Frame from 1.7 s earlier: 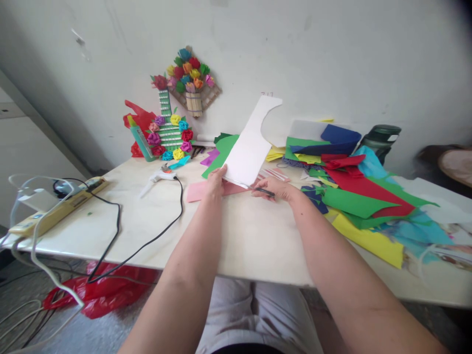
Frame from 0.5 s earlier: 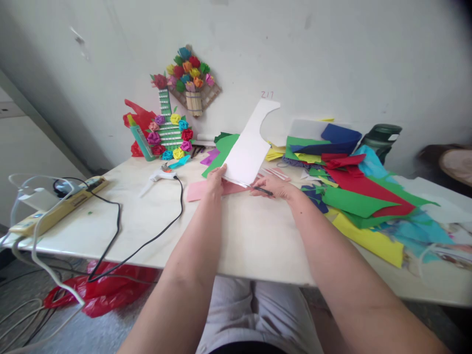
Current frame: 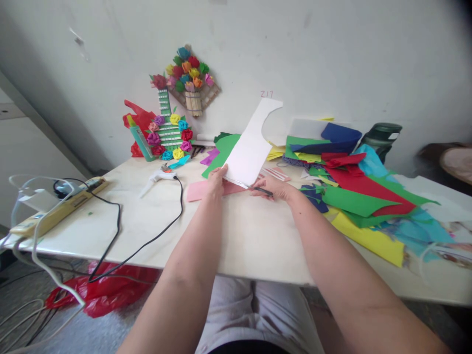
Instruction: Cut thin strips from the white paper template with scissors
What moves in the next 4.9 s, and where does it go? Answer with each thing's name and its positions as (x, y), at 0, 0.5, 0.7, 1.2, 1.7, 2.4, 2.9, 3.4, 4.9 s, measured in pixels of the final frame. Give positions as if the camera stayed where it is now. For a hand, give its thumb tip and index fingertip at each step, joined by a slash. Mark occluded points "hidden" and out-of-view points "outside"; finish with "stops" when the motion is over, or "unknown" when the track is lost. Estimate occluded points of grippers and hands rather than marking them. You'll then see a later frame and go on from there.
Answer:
white paper template: (250, 148) (250, 149) (250, 150) (250, 149) (251, 149) (250, 152) (249, 154) (250, 153) (223, 153)
left hand: (228, 164)/(225, 169) (229, 164)/(225, 169) (229, 164)/(226, 169) (230, 164)/(226, 168) (230, 165)/(226, 170) (230, 164)/(226, 169) (230, 165)/(225, 168) (230, 165)/(225, 171) (214, 167)/(214, 165)

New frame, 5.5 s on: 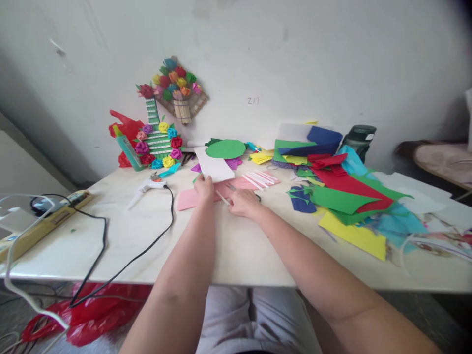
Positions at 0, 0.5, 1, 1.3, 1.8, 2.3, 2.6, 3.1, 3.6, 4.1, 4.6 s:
thin white paper strip: (223, 199) (230, 183) (230, 180) (233, 180) (234, 181) (236, 182) (233, 182) stops
left hand: (209, 177)/(209, 174) (226, 167)/(227, 176) (225, 166)/(226, 174) (231, 173)/(228, 178) (230, 170)/(230, 173) (228, 169)/(229, 173) (226, 168)/(225, 175) (225, 167)/(224, 174) (225, 167)/(224, 174) (226, 167)/(226, 174) (227, 168)/(228, 173)
right hand: (231, 206)/(231, 204) (233, 188)/(232, 189) (232, 185)/(231, 190) (234, 184)/(232, 188) (234, 182)/(232, 186) (239, 178)/(234, 183) (234, 186)/(235, 189) (235, 186)/(235, 189) (234, 186)/(236, 190) (232, 190)/(235, 194) (233, 193)/(235, 196)

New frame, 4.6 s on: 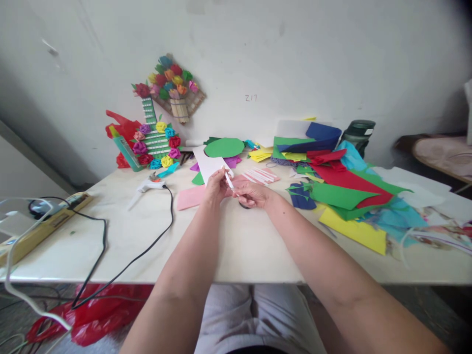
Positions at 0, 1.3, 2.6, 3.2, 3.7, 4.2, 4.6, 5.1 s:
thin white paper strip: hidden (257, 157) (236, 176) (238, 176) (237, 176) (239, 183) (238, 181) (234, 175)
left hand: (226, 167)/(227, 171) (231, 168)/(231, 172) (232, 170)/(230, 174) stops
right hand: (232, 191)/(234, 195) (260, 169)/(260, 172) (240, 184)/(241, 186) (238, 185)/(239, 187) (237, 185)/(235, 185) (238, 183)/(235, 183) (238, 178)/(235, 182) (237, 185)/(238, 184)

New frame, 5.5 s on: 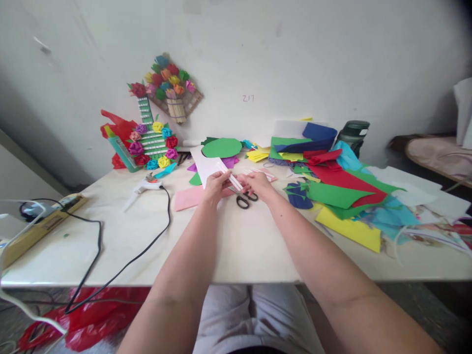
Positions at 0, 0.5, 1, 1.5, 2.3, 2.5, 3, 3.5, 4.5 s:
thin white paper strip: (234, 183) (232, 183) (228, 181) (220, 179) (213, 171) (212, 170) (211, 168) (215, 171) (223, 174)
thin white paper strip: (236, 181) (234, 181) (230, 179) (223, 177) (215, 169) (215, 168) (214, 166) (218, 169) (225, 172)
thin white paper strip: hidden hidden (242, 167) (232, 178) (230, 177) (230, 176) (232, 178) (232, 176) (229, 173)
left hand: (232, 171)/(231, 175) (232, 172)/(230, 176) (231, 172)/(228, 174) (223, 170)/(223, 170) (221, 165)/(225, 170) (220, 164)/(223, 169) (220, 163)/(225, 169) (217, 163)/(224, 167) (229, 164)/(232, 171)
right hand: (241, 176)/(241, 181) (264, 184)/(261, 181) (251, 180)/(249, 180) (240, 186)/(240, 185) (233, 184)/(236, 190) (235, 183)/(233, 185) (235, 183)/(232, 186) (235, 181)/(233, 184) (230, 182)/(233, 185)

